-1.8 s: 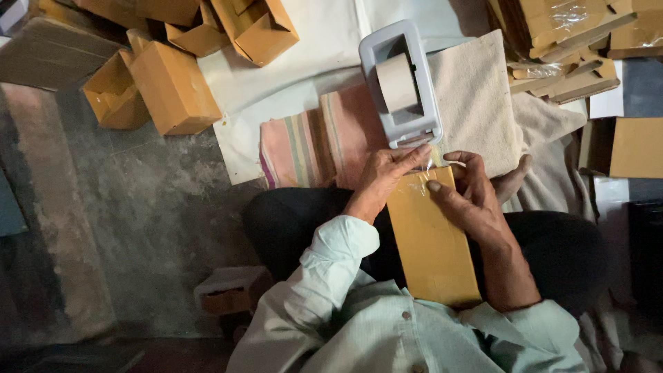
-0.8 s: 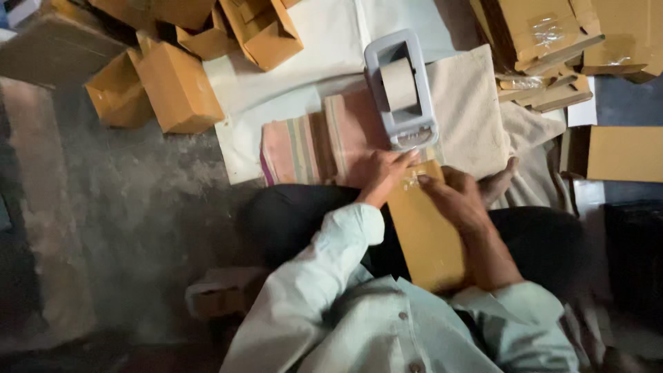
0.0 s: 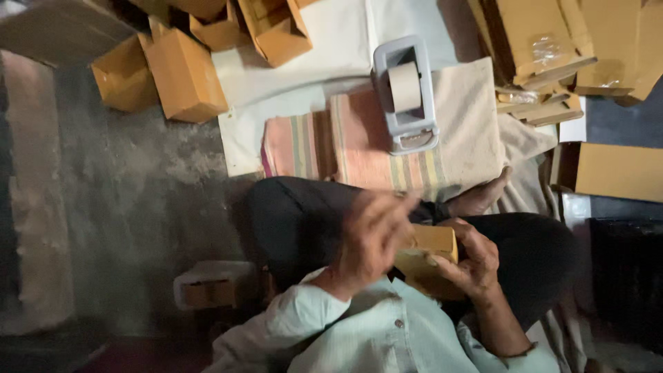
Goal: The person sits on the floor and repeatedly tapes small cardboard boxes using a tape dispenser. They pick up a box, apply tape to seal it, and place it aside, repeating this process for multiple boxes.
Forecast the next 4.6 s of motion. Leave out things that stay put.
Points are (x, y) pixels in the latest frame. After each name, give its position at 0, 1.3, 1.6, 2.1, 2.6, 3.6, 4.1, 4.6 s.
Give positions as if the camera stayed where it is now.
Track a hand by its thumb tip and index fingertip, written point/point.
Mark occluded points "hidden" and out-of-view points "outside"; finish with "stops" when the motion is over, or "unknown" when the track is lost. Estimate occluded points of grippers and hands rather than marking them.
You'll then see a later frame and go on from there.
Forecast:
small flat brown cardboard box: (427, 257) (415, 240) (386, 230) (381, 229) (627, 80) hidden hidden hidden
small flat brown cardboard box: (539, 31) (539, 31) (539, 31) (539, 31) (539, 31) outside (415, 95) (376, 226)
left hand: (411, 221)/(416, 190) (414, 177)/(391, 178) (379, 162)/(364, 176) (365, 157)/(354, 175) (319, 155)/(331, 150) (348, 161)/(345, 167) (354, 162)/(367, 170) (386, 175)/(393, 164)
right hand: (428, 251)/(444, 225) (414, 241)/(421, 223) (403, 250)/(417, 241) (400, 249)/(415, 239) (614, 138)/(603, 138) (509, 67)/(590, 13) (473, 202)/(563, 155) (428, 177)/(438, 147)

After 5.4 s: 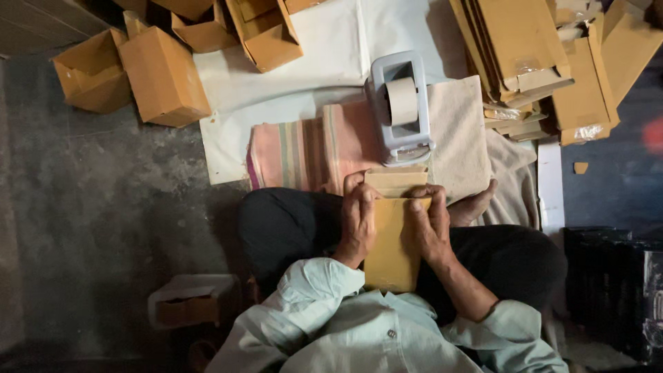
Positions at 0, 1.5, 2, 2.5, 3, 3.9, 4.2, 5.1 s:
small flat brown cardboard box: (394, 236) (399, 236) (398, 234) (409, 220) (413, 226) (407, 229) (408, 228) (402, 233)
left hand: (371, 190)/(379, 190) (390, 188)/(382, 189) (399, 132)/(391, 155) (405, 130)/(402, 133) (412, 134)/(410, 140) (408, 168)/(407, 168) (411, 165)/(410, 171) (393, 179)/(397, 185)
right hand: (417, 198)/(418, 193) (413, 196)/(414, 182) (405, 199)/(406, 197) (411, 181)/(411, 182) (410, 167)/(414, 170) (405, 167)/(410, 168) (407, 173)/(408, 170) (407, 198)/(406, 192)

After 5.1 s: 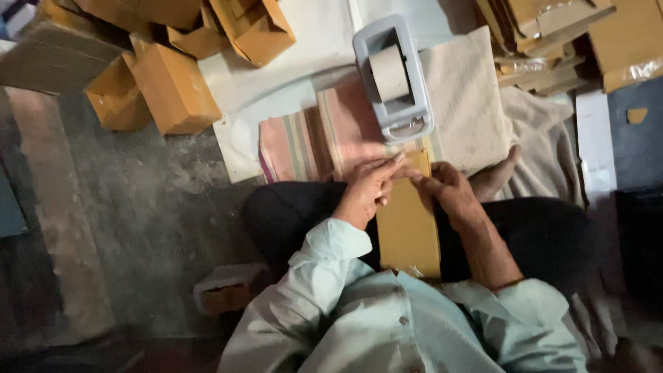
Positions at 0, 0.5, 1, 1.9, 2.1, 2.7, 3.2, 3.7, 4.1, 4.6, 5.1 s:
small flat brown cardboard box: (408, 218) (417, 218) (410, 222) (410, 223) (406, 223) (403, 218) (401, 222) (405, 221) (400, 228) (395, 232) (396, 240)
left hand: (398, 159)/(404, 164) (382, 169)/(396, 169) (385, 172)/(395, 173) (387, 171)/(401, 174) (398, 171)/(402, 162) (391, 161)/(393, 151) (392, 161)/(391, 157) (393, 162)/(395, 158) (381, 170)/(384, 160) (363, 189)/(366, 164) (419, 197)/(386, 188)
right hand: (419, 177)/(420, 169) (420, 186)/(433, 153) (413, 192)/(415, 185) (409, 190)/(415, 185) (408, 186)/(414, 184) (400, 177)/(415, 172) (392, 169)/(415, 170) (391, 177)/(426, 173) (389, 186)/(405, 186) (393, 202)/(402, 185) (391, 236)/(401, 220)

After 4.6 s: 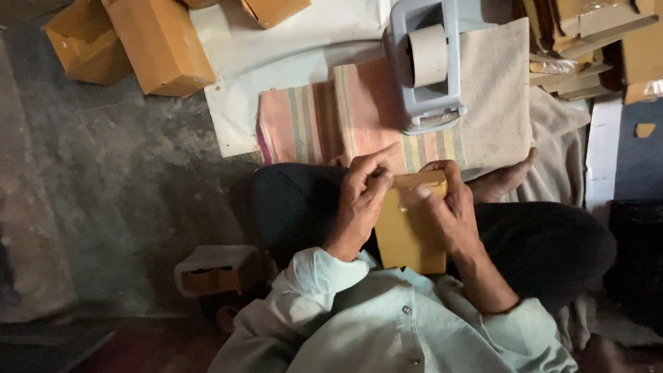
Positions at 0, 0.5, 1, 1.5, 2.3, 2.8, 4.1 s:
small flat brown cardboard box: (411, 224) (411, 232) (411, 240) (407, 225) (379, 223) outside hidden
small flat brown cardboard box: hidden hidden hidden hidden outside outside (505, 161)
left hand: (390, 177)/(395, 149) (452, 191)/(414, 178) (461, 188)/(425, 173) (436, 179)/(407, 170) (370, 161)/(351, 164) (361, 168)/(358, 157) (384, 151)/(388, 137)
right hand: (417, 193)/(426, 175) (404, 227)/(415, 211) (406, 221)/(418, 201) (400, 235)/(415, 197) (403, 244)/(410, 226) (658, 107)/(646, 102) (540, 210)/(540, 201)

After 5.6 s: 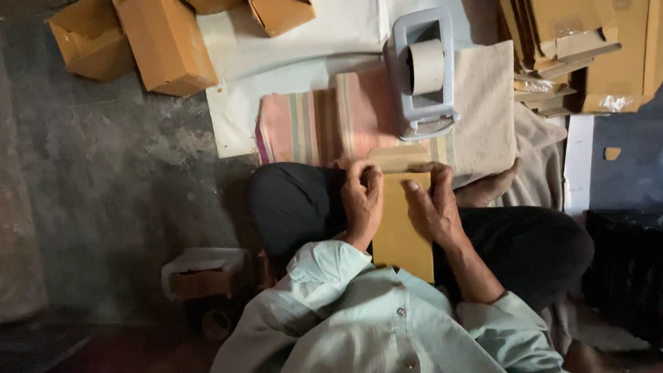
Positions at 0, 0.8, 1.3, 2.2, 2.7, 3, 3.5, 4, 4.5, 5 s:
small flat brown cardboard box: (402, 220) (413, 223) (412, 227) (428, 213) (419, 215) (431, 194) (425, 193) (438, 188) (437, 191) (434, 193)
left hand: (379, 171)/(373, 166) (387, 180)/(384, 152) (388, 180)/(394, 168) (408, 156)/(399, 156) (420, 100)/(411, 123) (412, 102)/(413, 109) (422, 107)/(419, 109) (419, 105)/(416, 112) (420, 119)/(417, 125) (418, 146)/(416, 150)
right hand: (413, 187)/(419, 175) (438, 172)/(426, 164) (425, 176)/(419, 167) (422, 170)/(436, 155) (422, 173)/(422, 165) (428, 145)/(442, 125) (422, 152)/(436, 157) (429, 141)/(427, 144) (430, 141)/(442, 136) (427, 144)/(440, 136)

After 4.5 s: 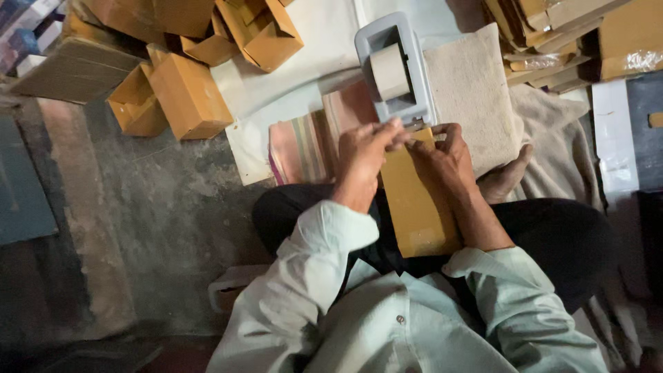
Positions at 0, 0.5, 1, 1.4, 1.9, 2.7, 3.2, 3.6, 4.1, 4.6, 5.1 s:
small flat brown cardboard box: (420, 194) (420, 195) (423, 208) (422, 215) (421, 222) (428, 231) (438, 221) (420, 209) (409, 213) (399, 224) (400, 225)
left hand: (396, 124)/(398, 130) (401, 150)/(405, 154) (405, 154)/(407, 158) (405, 155)/(407, 160) (395, 149)/(391, 152) (410, 139)/(414, 146) (410, 141)/(416, 145) (411, 144)/(415, 147) (383, 168)/(395, 162) (372, 173)/(382, 165) (380, 181)/(385, 168)
right hand: (416, 142)/(433, 134) (416, 145)/(432, 134) (421, 153)/(424, 138) (428, 159)/(422, 160) (421, 167)/(417, 170) (424, 169)/(422, 173) (437, 178)/(452, 139) (425, 162)/(428, 153) (416, 175)/(415, 159) (408, 188)/(407, 179) (400, 189)/(401, 184)

